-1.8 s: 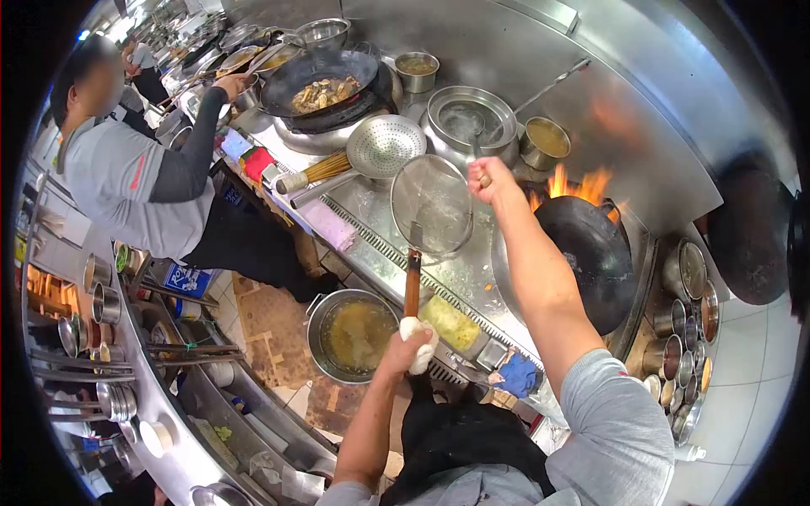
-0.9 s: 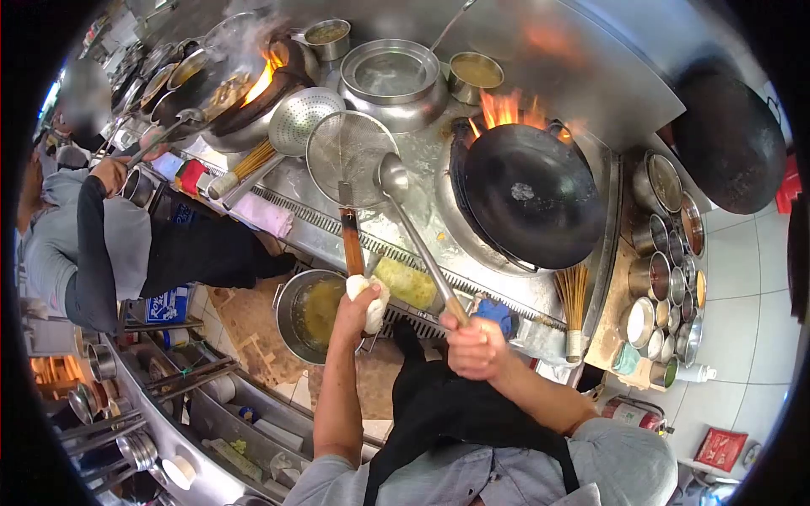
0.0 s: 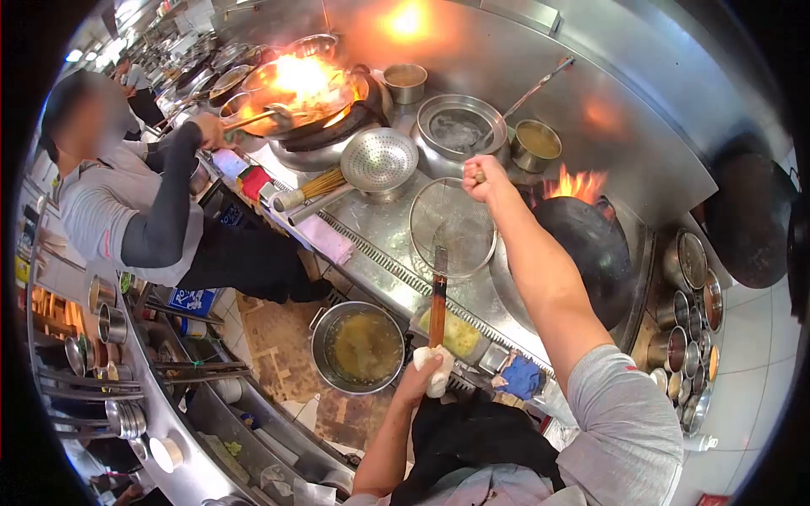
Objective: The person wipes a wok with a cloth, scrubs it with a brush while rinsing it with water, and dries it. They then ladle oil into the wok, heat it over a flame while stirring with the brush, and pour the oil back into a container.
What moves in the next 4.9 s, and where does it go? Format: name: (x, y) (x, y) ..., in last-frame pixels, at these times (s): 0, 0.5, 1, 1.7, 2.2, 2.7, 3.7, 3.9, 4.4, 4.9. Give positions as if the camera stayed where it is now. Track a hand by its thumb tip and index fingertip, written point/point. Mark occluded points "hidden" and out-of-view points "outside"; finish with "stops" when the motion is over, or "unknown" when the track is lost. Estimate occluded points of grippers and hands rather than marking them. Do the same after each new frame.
long-handled steel ladle: (477, 149) (501, 178) (597, 308) (653, 254) (486, 150) (496, 152) (685, 284) (686, 300) (661, 334) (615, 310)
white cloth: (434, 368) (430, 346) (546, 327) (546, 320) (444, 409) (423, 407) (517, 400) (523, 399) (528, 395) (509, 401)
left hand: (440, 356)/(444, 355) (440, 340)/(432, 327) (548, 302)/(552, 321) (556, 311)/(553, 314) (460, 408)/(448, 392) (438, 406)/(428, 386) (529, 406)/(523, 389) (536, 405)/(531, 391) (540, 398)/(537, 391) (523, 404)/(519, 396)
right hand: (466, 162)/(470, 164) (548, 218)/(536, 215) (638, 382)/(626, 372) (650, 366)/(662, 344) (505, 192)/(506, 191) (521, 151)/(533, 159) (686, 306)/(689, 311) (690, 337)/(688, 337) (664, 415)/(660, 406) (603, 419)/(611, 410)

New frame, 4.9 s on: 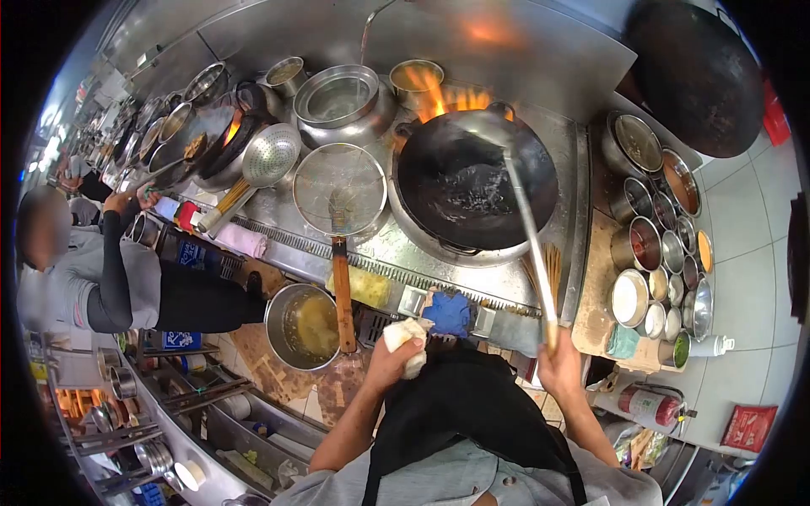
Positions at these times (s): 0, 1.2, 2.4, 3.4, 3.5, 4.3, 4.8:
long-handled steel ladle: (524, 215) (363, 240) stops
bamboo wok brush: (548, 285) (553, 284) (444, 150) (439, 195) (436, 171) (440, 192) (441, 175)
white cloth: (406, 343) (410, 334) (449, 251) stops
left hand: (421, 343)/(421, 336) (411, 325)/(412, 321) (459, 239)/(458, 241) (459, 242)/(454, 243) stops
right hand: (542, 346)/(551, 333) (543, 329)/(567, 306) (461, 176)/(463, 166) (461, 212)/(463, 194) (465, 185)/(468, 175) (463, 205)/(463, 192) (463, 182)/(465, 173)

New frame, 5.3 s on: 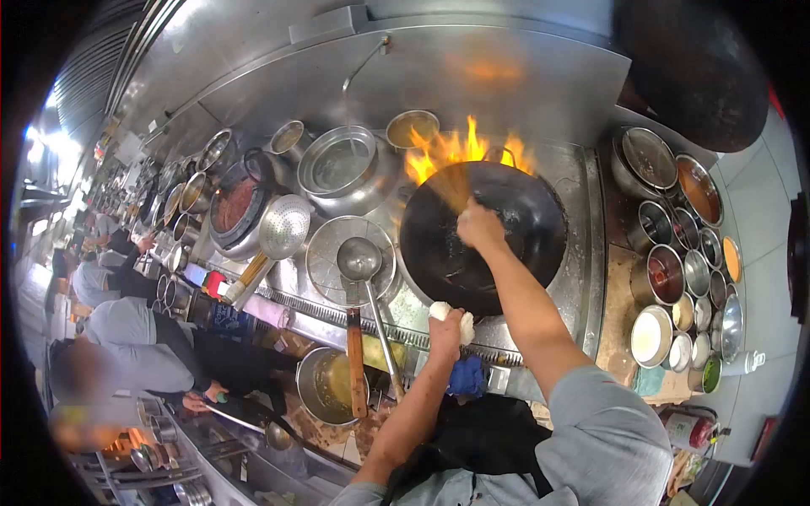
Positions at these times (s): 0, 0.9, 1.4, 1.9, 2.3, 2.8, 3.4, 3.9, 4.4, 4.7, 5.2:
black wok: (482, 237) (483, 239) (481, 239) (485, 237) (487, 239) (489, 237) (492, 237) (490, 238) (492, 241) (492, 245) (477, 267)
bamboo wok brush: (453, 190) (515, 283) (479, 236) (492, 205) (534, 268) (478, 255) (486, 260) (600, 192) (582, 298) (553, 353) (559, 359)
white cloth: (453, 320) (452, 318) (457, 321) (453, 320) (449, 319) (448, 318) (445, 317) (442, 319) (446, 314) (450, 315) (431, 343)
left hand: (462, 310)/(458, 311) (460, 309)/(459, 308) (464, 310)/(464, 309) (460, 309)/(462, 309) (458, 309)/(462, 310) (455, 309)/(457, 308) (451, 307)/(453, 308) (445, 306)/(449, 309) (451, 303)/(452, 303) (454, 305)/(455, 305) (438, 335)/(436, 329)
right hand: (461, 227)/(468, 220) (538, 303)/(537, 286) (494, 267)/(495, 248) (502, 234)/(504, 226) (550, 290)/(548, 277) (497, 285)/(495, 263) (509, 280)/(509, 268) (608, 212)/(605, 213) (577, 326)/(588, 307) (559, 383)/(572, 362) (559, 385)/(571, 372)

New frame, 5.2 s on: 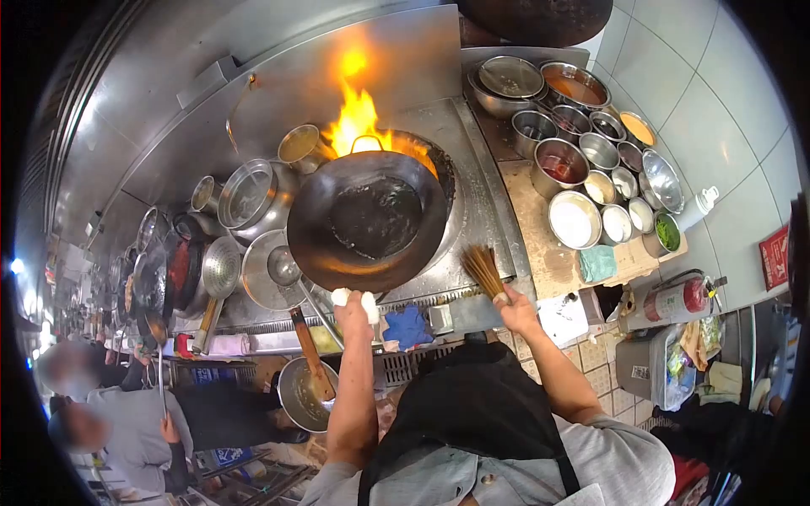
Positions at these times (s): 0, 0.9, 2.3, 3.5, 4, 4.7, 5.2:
black wok: (367, 221) (366, 217) (382, 203) (388, 193) (384, 197) (376, 214) (377, 205)
bamboo wok brush: (486, 275) (413, 268) (413, 274) (410, 268) (406, 266) (403, 28) (359, 184)
white cloth: (356, 302) (339, 300) (342, 279) (343, 264) (336, 266) (361, 289) (370, 276)
left hand: (358, 292)/(356, 288) (349, 296)/(334, 293) (355, 280)/(329, 271) (356, 263)/(326, 253) (349, 265)/(321, 257) (362, 278)/(352, 283) (368, 264)/(358, 275)
right hand: (497, 298)/(507, 283) (447, 310)/(448, 285) (445, 308)/(442, 285) (442, 304)/(439, 281) (442, 300)/(438, 275) (454, 80)/(455, 41) (373, 188)/(380, 181)

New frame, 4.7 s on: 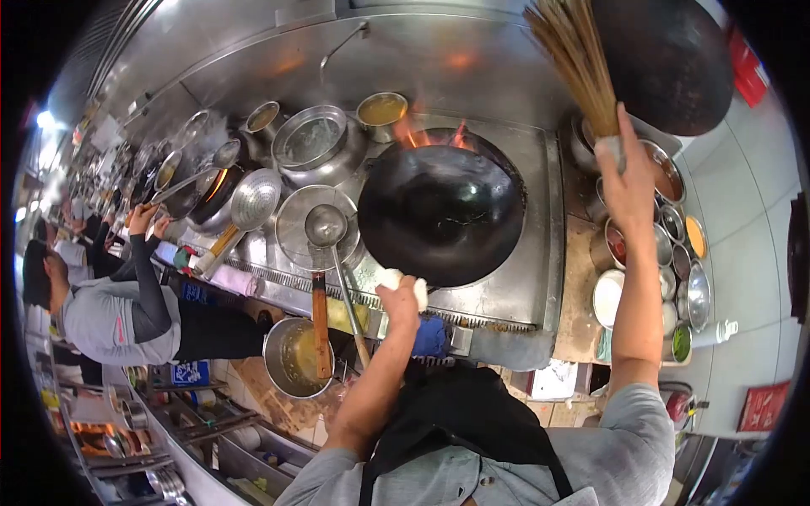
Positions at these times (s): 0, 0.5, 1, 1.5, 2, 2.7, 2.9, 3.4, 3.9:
bamboo wok brush: (580, 70) (438, 180) (481, 140) (507, 151) (465, 225) (498, 182) (545, 133) (538, 257) (500, 283)
white cloth: (402, 286) (414, 275) (413, 322) (419, 332) (418, 333) (416, 333) (416, 332) (416, 336) (427, 362)
left hand: (408, 277)/(394, 276) (418, 264)/(402, 268) (423, 318)/(402, 311) (430, 337)/(408, 320) (429, 337)/(408, 319) (429, 336)/(406, 320) (429, 335)/(407, 318) (429, 341)/(408, 324) (432, 372)/(424, 349)
right hand: (603, 148)/(620, 111) (452, 191)/(458, 185) (497, 173)/(506, 166) (515, 181)/(522, 180) (488, 236)/(489, 224) (519, 201)/(524, 195) (558, 153)/(563, 141) (534, 286)/(545, 268) (533, 330)/(537, 300)

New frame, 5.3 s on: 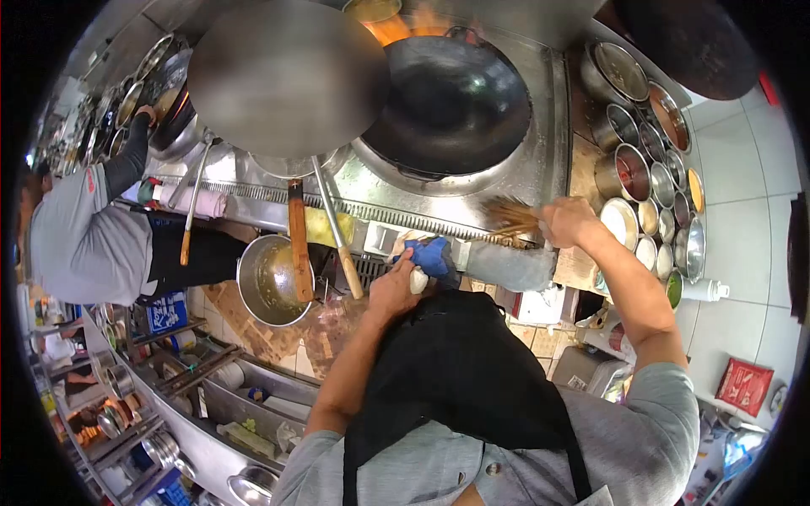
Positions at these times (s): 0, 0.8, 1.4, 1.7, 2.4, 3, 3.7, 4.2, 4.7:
long-handled steel ladle: (328, 202) (328, 202) (328, 202) (328, 202) (322, 186) (324, 173) (282, 68) (295, 34) (328, 2)
bamboo wok brush: (516, 218) (542, 230) (537, 225) (531, 227) (527, 223) (519, 232) stops
white cloth: (416, 280) (433, 274) (520, 309) (525, 294) (349, 286) (335, 258) (297, 128) (282, 46) outside
left hand: (421, 294)/(412, 266) (427, 288)/(429, 245) (507, 309)/(534, 280) (513, 306)/(529, 264) (351, 282)/(357, 273) (335, 246)/(353, 252) (308, 123)/(301, 131) (279, 36)/(292, 41) outside
right hand: (552, 232)/(540, 221) (573, 251)/(567, 227) (563, 261)/(566, 237) (554, 259)/(559, 233) (526, 270)/(530, 258) (443, 265)/(441, 265) (470, 288)/(471, 282) (494, 345)/(495, 345) (503, 338)/(498, 335)

